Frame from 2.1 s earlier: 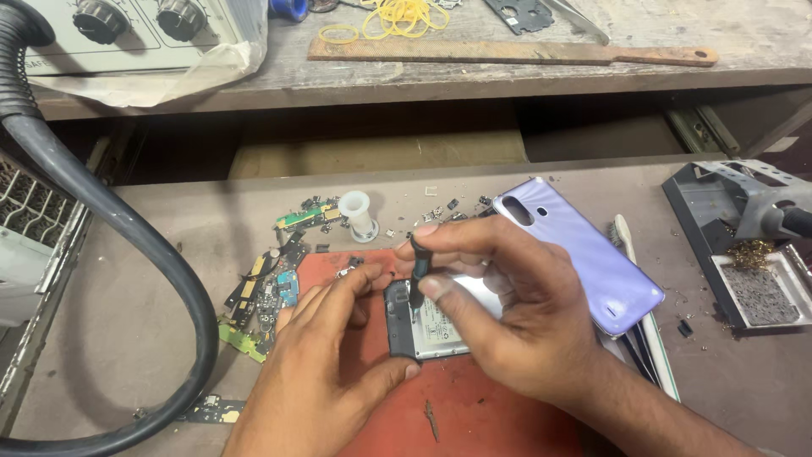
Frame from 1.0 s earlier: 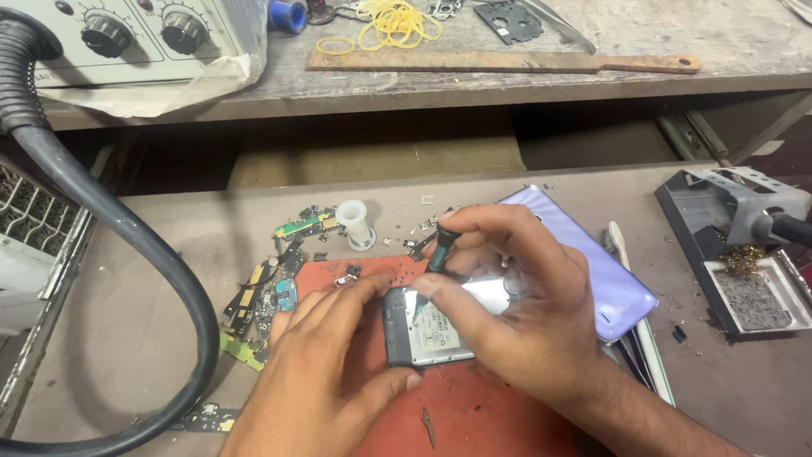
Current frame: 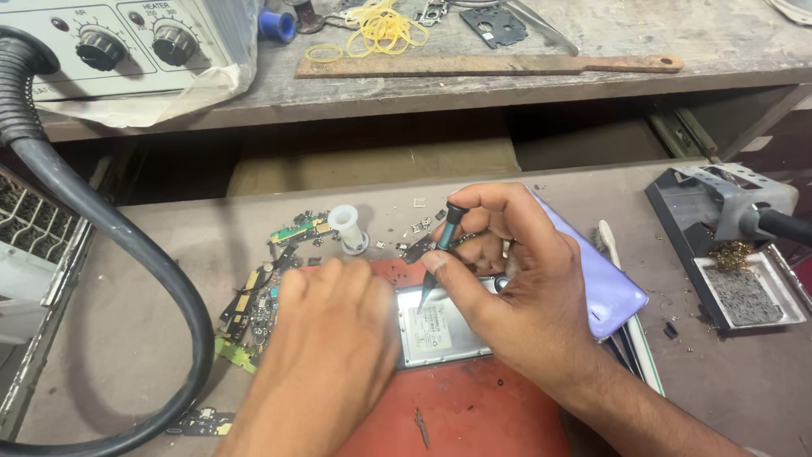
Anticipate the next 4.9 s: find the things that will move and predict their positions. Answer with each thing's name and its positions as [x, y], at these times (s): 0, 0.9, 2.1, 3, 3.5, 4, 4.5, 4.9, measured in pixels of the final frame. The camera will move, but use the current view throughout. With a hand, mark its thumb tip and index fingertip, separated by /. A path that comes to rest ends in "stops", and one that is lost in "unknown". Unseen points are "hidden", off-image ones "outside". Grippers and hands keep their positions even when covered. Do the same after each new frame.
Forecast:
black and teal precision screwdriver: [440, 249] [446, 252] [421, 312] [417, 337] [418, 328] [424, 310] [419, 320] [411, 332]
left hand: [383, 331]/[376, 310] [383, 334]/[395, 276] [395, 391]/[375, 293] stops
right hand: [435, 260]/[452, 203] [439, 265]/[460, 206] [416, 336]/[421, 279] [420, 373]/[429, 323] [422, 361]/[429, 310] [422, 331]/[432, 296] [416, 344]/[419, 305] [417, 370]/[420, 318]

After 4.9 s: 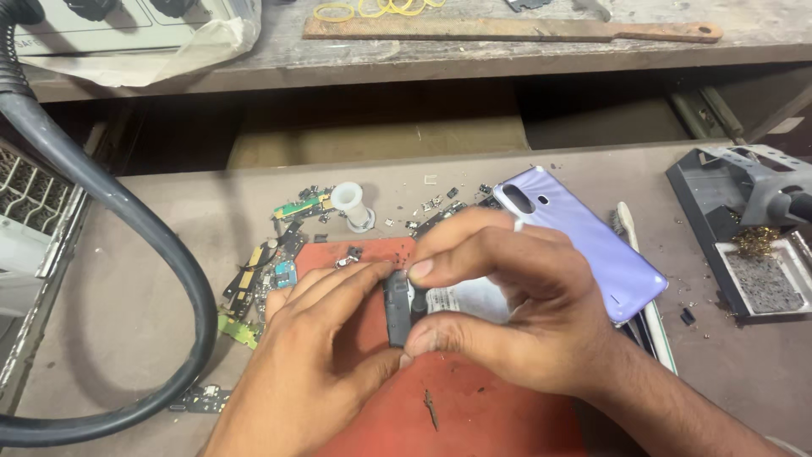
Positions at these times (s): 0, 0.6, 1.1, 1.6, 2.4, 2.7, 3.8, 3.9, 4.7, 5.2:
black and teal precision screwdriver: [419, 305] [430, 290] [429, 293] [422, 313] [426, 301] [429, 299] [429, 291] [438, 291] [442, 266] [453, 245]
left hand: [396, 366]/[384, 267] [401, 366]/[382, 269] [401, 369]/[382, 270] [399, 370]/[380, 272] [400, 370]/[381, 272] [401, 368]/[383, 270] [401, 369]/[382, 268] [401, 366]/[382, 268] [402, 364]/[402, 315] [412, 357]/[406, 346]
right hand: [424, 345]/[429, 290] [426, 309]/[432, 271] [433, 309]/[436, 278] [435, 317]/[430, 291] [434, 308]/[433, 282] [430, 315]/[435, 287] [429, 325]/[441, 275] [431, 298]/[449, 265] [435, 278]/[455, 218] [446, 246]/[468, 196]

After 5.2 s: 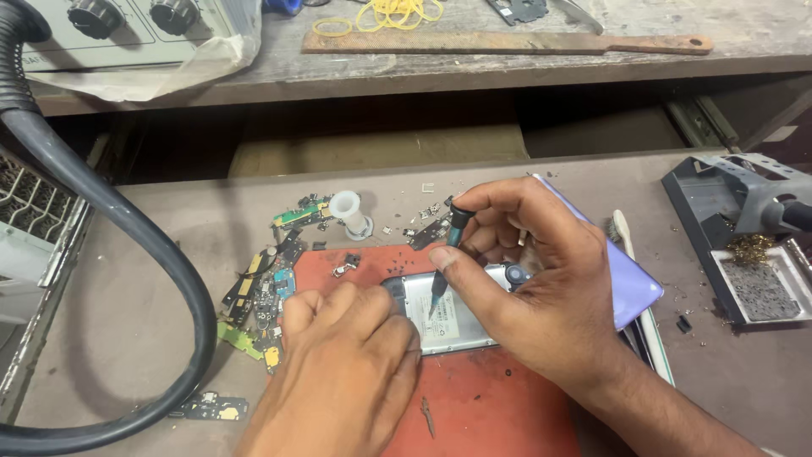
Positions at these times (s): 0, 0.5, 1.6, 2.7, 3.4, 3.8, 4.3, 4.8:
black and teal precision screwdriver: [448, 254] [451, 251] [433, 267] [420, 294] [394, 305] [400, 304] [399, 297] [396, 324]
left hand: [409, 364]/[404, 353] [375, 296]/[372, 284] [405, 376]/[375, 279] [406, 376]/[374, 279] [406, 377]/[371, 275] stops
right hand: [441, 256]/[461, 207] [449, 256]/[467, 207] [438, 283]/[455, 231] [413, 309]/[444, 286] [405, 311]/[394, 289] [413, 309]/[414, 297] [392, 318]/[402, 275] [424, 324]/[407, 309]

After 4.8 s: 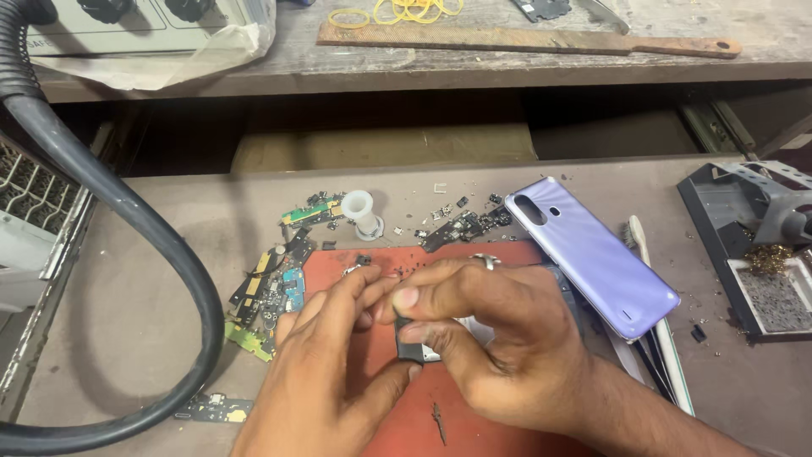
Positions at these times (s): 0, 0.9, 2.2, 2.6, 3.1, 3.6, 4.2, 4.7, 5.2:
black and teal precision screwdriver: [403, 322] [420, 275] [404, 291] [409, 289] [398, 295] [403, 295] [414, 295] [406, 298] [406, 306]
right hand: [432, 323]/[415, 307] [417, 301]/[428, 252] [414, 304]/[405, 269] [419, 296]/[413, 259] [409, 316]/[396, 276] [411, 315]/[405, 278] [411, 304]/[416, 270] [421, 313]/[412, 283] [401, 339]/[412, 283]

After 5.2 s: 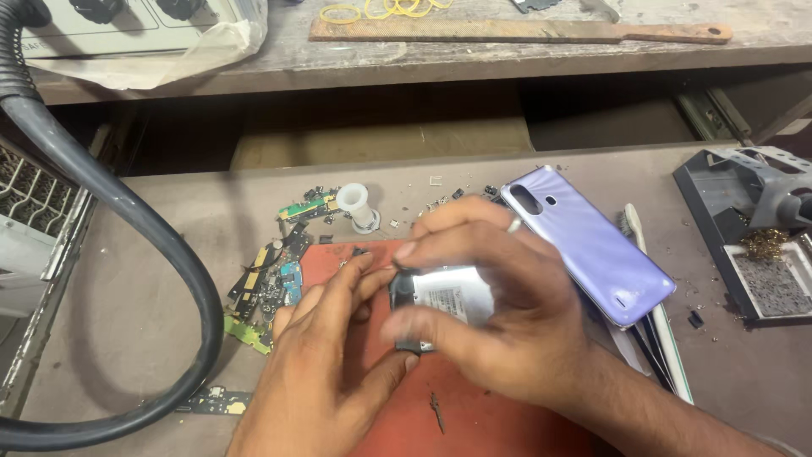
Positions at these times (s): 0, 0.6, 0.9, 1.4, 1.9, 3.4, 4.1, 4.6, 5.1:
black and teal precision screwdriver: [403, 289] [410, 276] [411, 269] [434, 253] [439, 250] stops
left hand: [406, 365]/[364, 253] [407, 368]/[372, 256] [407, 367]/[377, 262] [390, 330]/[391, 322] [386, 333]/[389, 321] [388, 321]/[386, 305] [381, 324]/[377, 303] [364, 264]/[373, 243] [372, 265]/[380, 252]
right hand: [399, 323]/[409, 267] [412, 294]/[401, 243] [404, 293]/[407, 236] [428, 260]/[437, 203] [429, 253]/[440, 197] [435, 249]/[451, 200] stops

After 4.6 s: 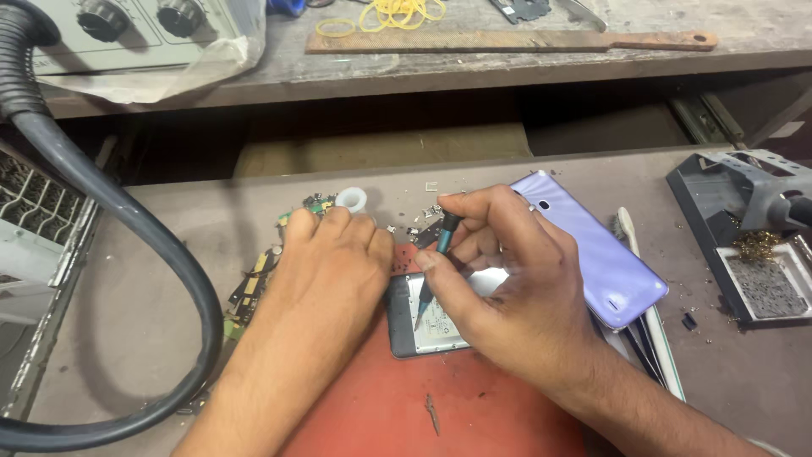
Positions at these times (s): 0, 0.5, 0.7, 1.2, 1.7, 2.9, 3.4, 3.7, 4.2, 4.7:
black and teal precision screwdriver: [438, 256] [438, 256] [439, 257] [440, 257] [442, 256] [402, 324] [397, 331] [398, 328] [399, 323] [400, 317]
left hand: [362, 273]/[370, 252] [369, 274]/[377, 261] [371, 279]/[381, 264] [373, 276]/[376, 263] [382, 338]/[390, 275] [361, 342]/[388, 295] [338, 355]/[388, 296] stops
right hand: [430, 258]/[447, 208] [428, 256]/[446, 209] [427, 257]/[447, 209] [431, 257]/[449, 209] [432, 264]/[455, 206] [397, 349]/[409, 304] [419, 334]/[410, 323] [405, 345]/[390, 322] [397, 357]/[392, 321] [398, 359]/[400, 298]

